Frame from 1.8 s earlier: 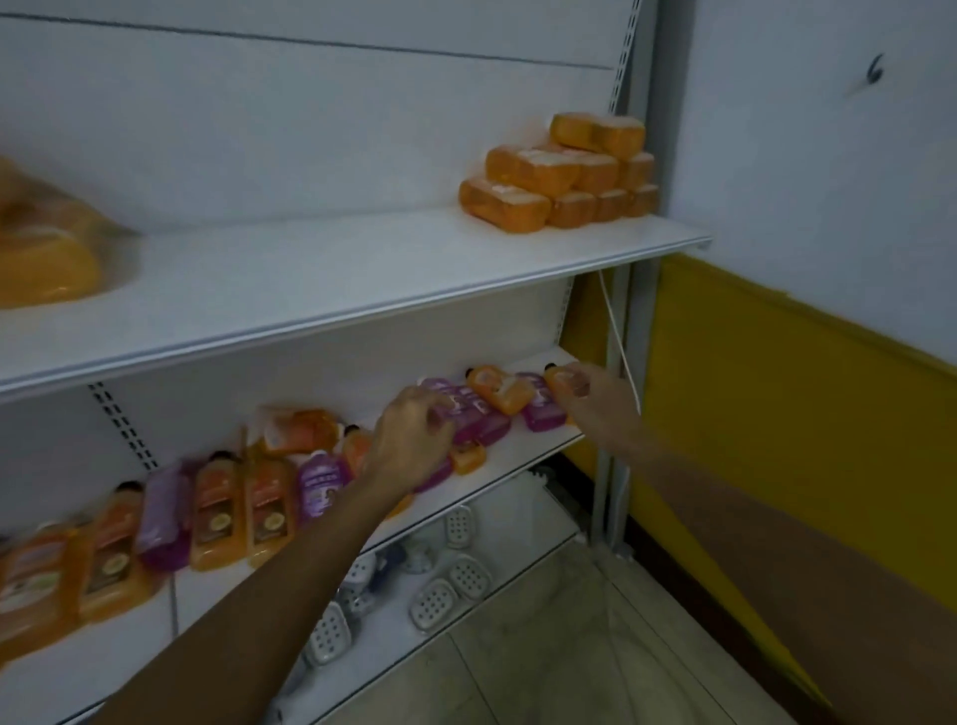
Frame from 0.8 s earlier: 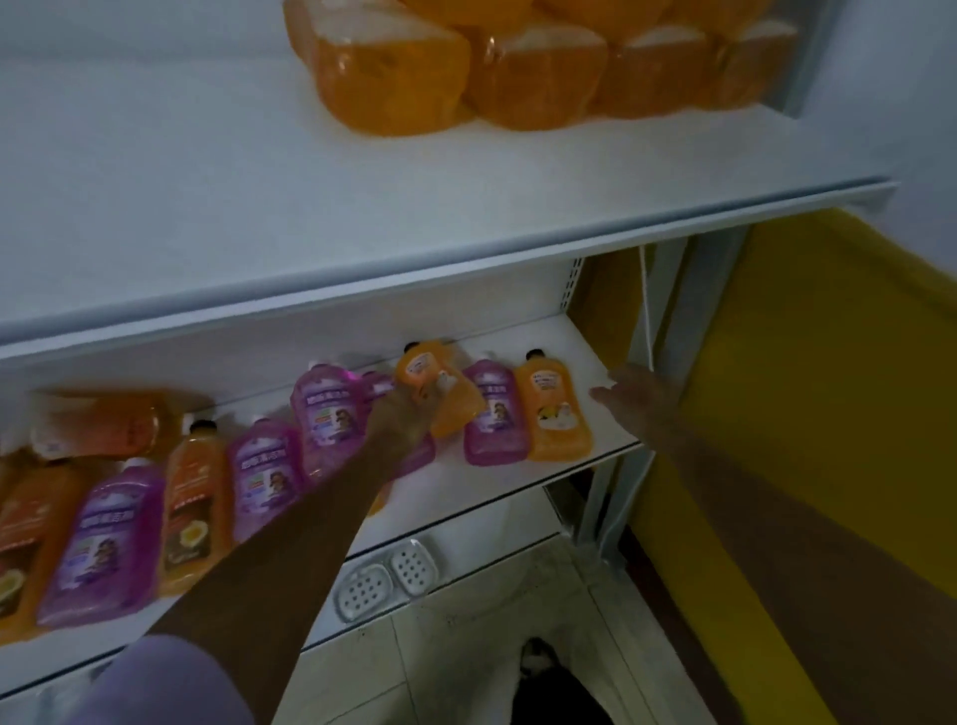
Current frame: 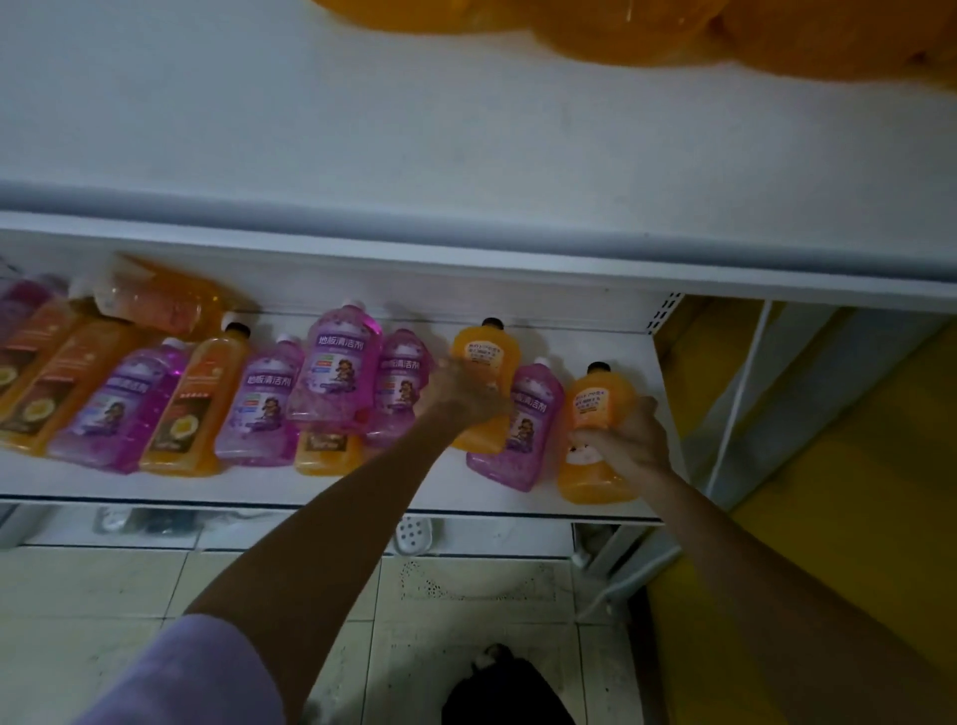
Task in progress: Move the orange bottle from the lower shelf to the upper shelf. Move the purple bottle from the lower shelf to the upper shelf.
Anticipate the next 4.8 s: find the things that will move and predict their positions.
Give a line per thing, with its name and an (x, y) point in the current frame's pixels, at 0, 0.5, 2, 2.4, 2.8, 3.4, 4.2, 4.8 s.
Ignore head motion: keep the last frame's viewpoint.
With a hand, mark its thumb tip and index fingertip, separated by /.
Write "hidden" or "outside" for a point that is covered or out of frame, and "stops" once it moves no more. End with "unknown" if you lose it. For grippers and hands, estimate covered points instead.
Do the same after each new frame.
orange bottle with black cap and cartoon label: (483, 383) (136, 483) hidden hidden hidden hidden hidden hidden
orange bottle with black cap and cartoon label: (597, 433) (345, 436) hidden hidden hidden hidden hidden hidden
left hand: (513, 399)/(458, 363) (165, 504)/(119, 427) unknown
right hand: (566, 432)/(626, 404) (315, 436)/(370, 360) unknown

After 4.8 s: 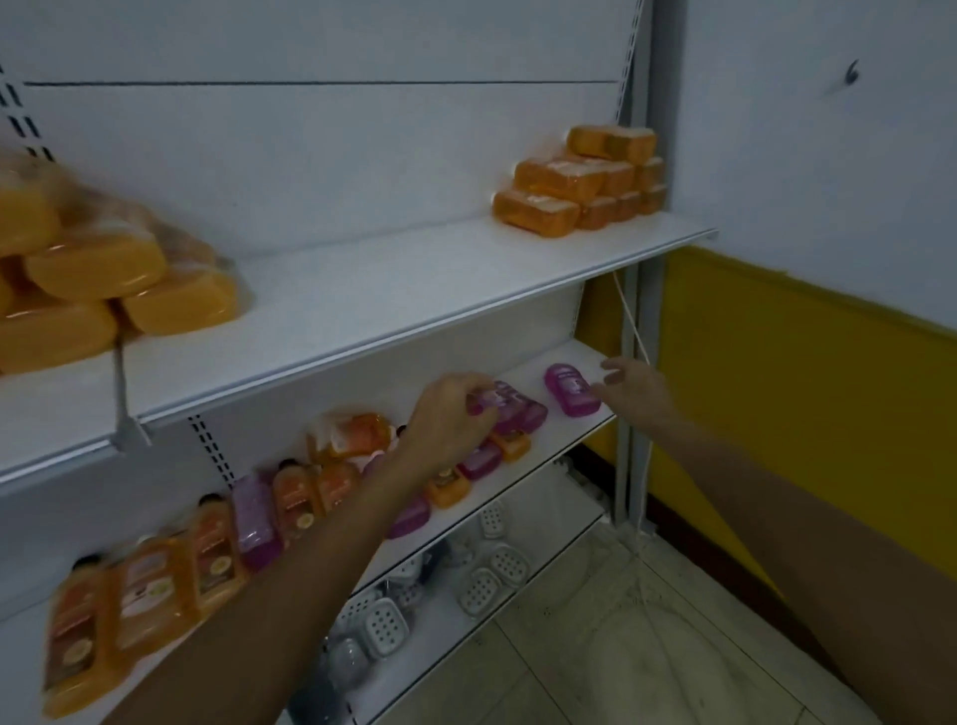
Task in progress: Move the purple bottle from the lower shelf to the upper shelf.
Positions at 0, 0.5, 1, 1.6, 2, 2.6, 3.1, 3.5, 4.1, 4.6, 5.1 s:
purple floor cleaner bottle: (496, 404) (496, 404) (496, 404) (488, 399) (505, 418) outside hidden hidden hidden hidden hidden
purple floor cleaner bottle: (570, 389) (570, 389) (570, 389) (567, 387) (549, 374) (308, 576) outside hidden hidden hidden hidden
left hand: (493, 408)/(495, 386) (543, 438)/(544, 431) (501, 402)/(493, 410) (511, 404)/(488, 415) (536, 419)/(500, 431) (323, 718)/outside unknown
right hand: (588, 387)/(601, 367) (618, 410)/(619, 401) (580, 388)/(585, 383) (558, 386)/(572, 385) (542, 386)/(544, 369) (310, 610)/(264, 534) unknown

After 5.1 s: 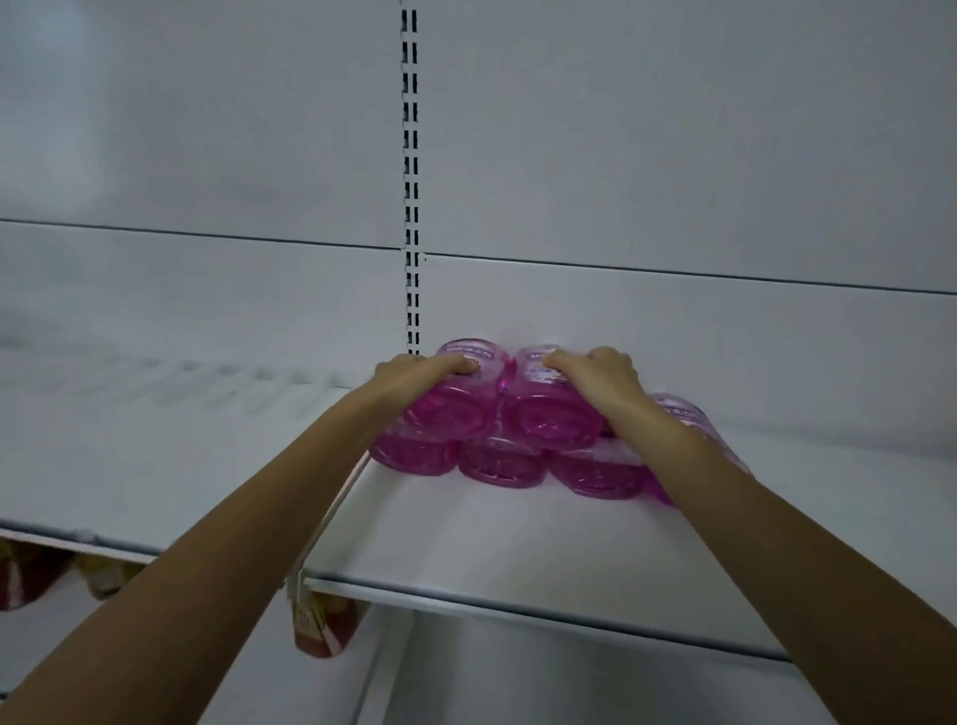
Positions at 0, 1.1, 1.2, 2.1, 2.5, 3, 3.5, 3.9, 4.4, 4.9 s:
left hand: (487, 357)/(451, 378) outside outside outside outside outside outside outside outside unknown
right hand: (543, 354)/(568, 370) outside unknown

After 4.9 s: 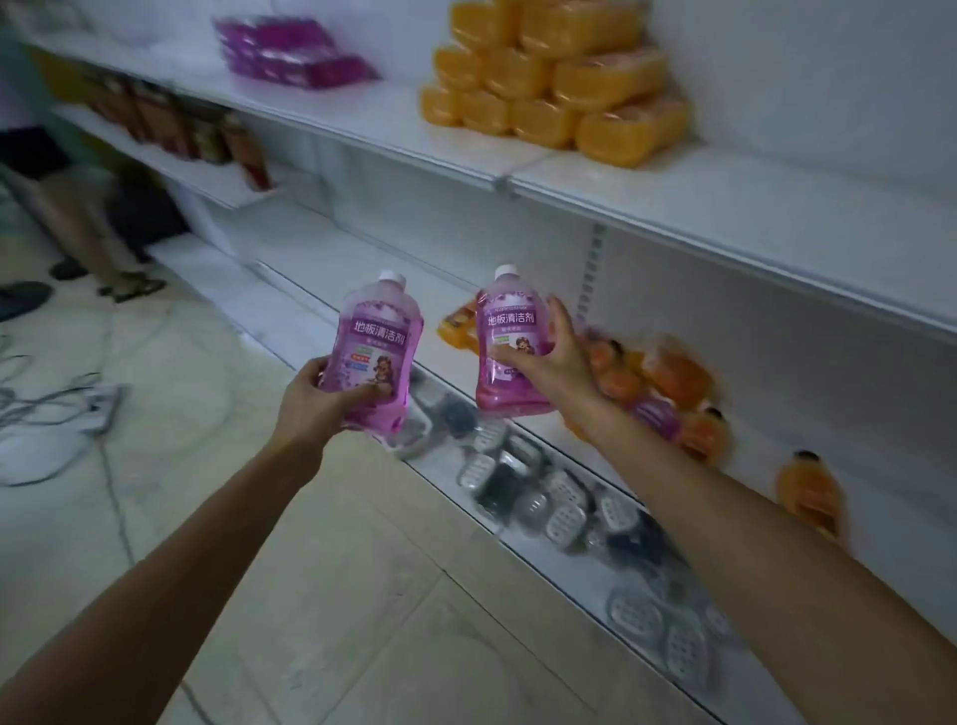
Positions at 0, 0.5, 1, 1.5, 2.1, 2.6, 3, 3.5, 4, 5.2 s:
purple floor cleaner bottle: (374, 354) (185, 195) (158, 81) (140, 22) outside outside (290, 9) stops
purple floor cleaner bottle: (511, 344) (314, 160) (265, 49) (254, 28) (297, 25) (301, 36) stops
left hand: (386, 397)/(359, 368) (197, 222)/(161, 200) (165, 91)/(142, 80) (136, 29)/(132, 22) outside outside outside outside (291, 115)/(311, 105) (500, 336)/(505, 337)
right hand: (494, 350)/(546, 294) (291, 167)/(328, 109) (243, 48)/(278, 8) (235, 12)/outside (282, 1)/(324, 13) outside/(326, 35) (320, 6)/(329, 41) (325, 17)/outside (342, 141)/(375, 131) (572, 395)/(595, 407)

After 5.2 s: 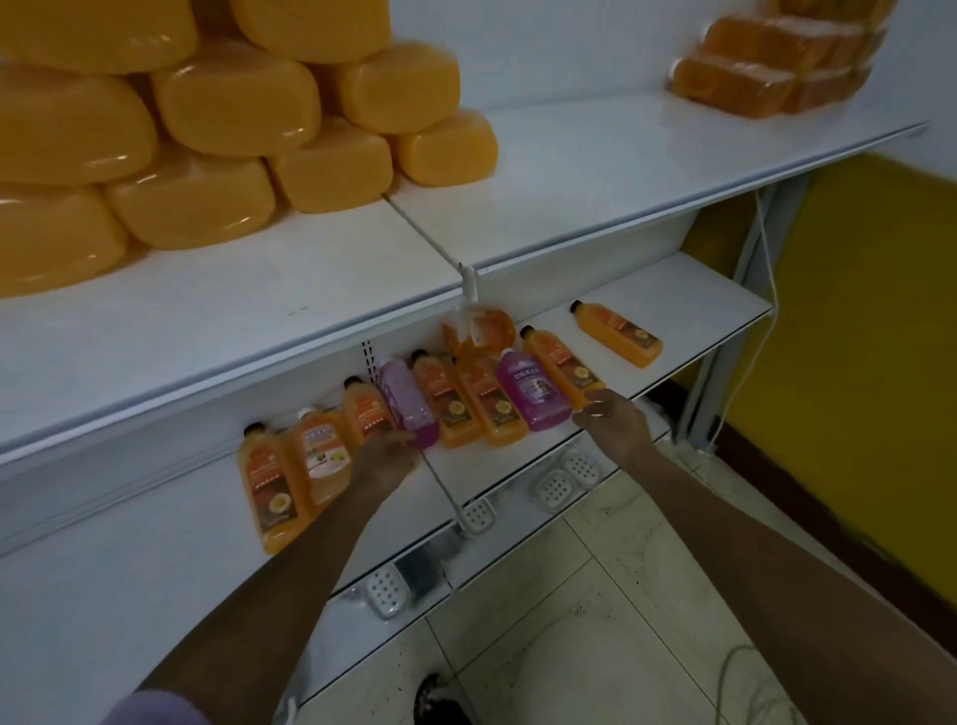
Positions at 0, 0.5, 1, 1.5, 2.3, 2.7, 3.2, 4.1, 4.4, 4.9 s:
purple floor cleaner bottle: (407, 399) (407, 399) (407, 399) (431, 447) (341, 640) hidden hidden hidden hidden hidden
purple floor cleaner bottle: (532, 389) (532, 389) (532, 389) (533, 390) (424, 463) outside hidden hidden hidden hidden
left hand: (418, 454)/(424, 449) (435, 402)/(399, 402) (466, 471)/(422, 454) (439, 443)/(424, 484) (371, 627)/(310, 644) unknown
right hand: (570, 414)/(579, 402) (536, 389)/(544, 388) (521, 398)/(533, 369) (522, 410)/(527, 358) (427, 508)/(407, 416) outside unknown

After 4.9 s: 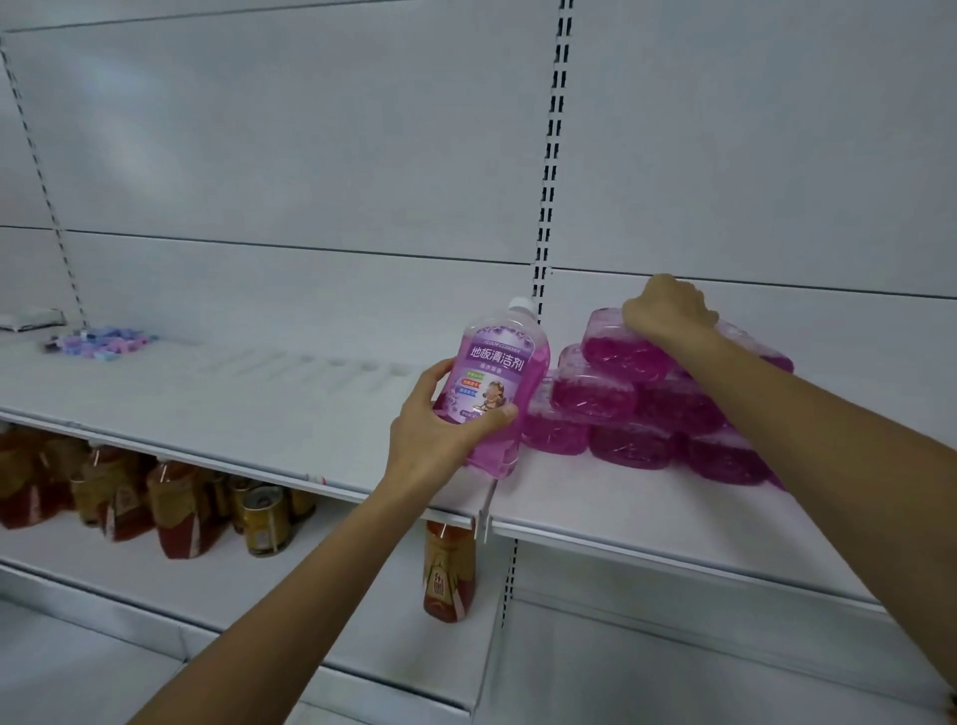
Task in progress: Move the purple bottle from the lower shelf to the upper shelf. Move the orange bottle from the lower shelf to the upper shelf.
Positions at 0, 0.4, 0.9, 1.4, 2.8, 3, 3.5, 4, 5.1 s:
purple floor cleaner bottle: (495, 389) (554, 314) (656, 273) (682, 309) hidden hidden hidden hidden hidden
left hand: (511, 400)/(461, 356) (583, 364)/(552, 289) (711, 265)/(644, 246) (754, 274)/(651, 269) outside outside outside outside outside
right hand: (640, 310)/(644, 312) (715, 272)/(716, 275) (715, 335)/(716, 313) (769, 323)/(754, 311) unknown

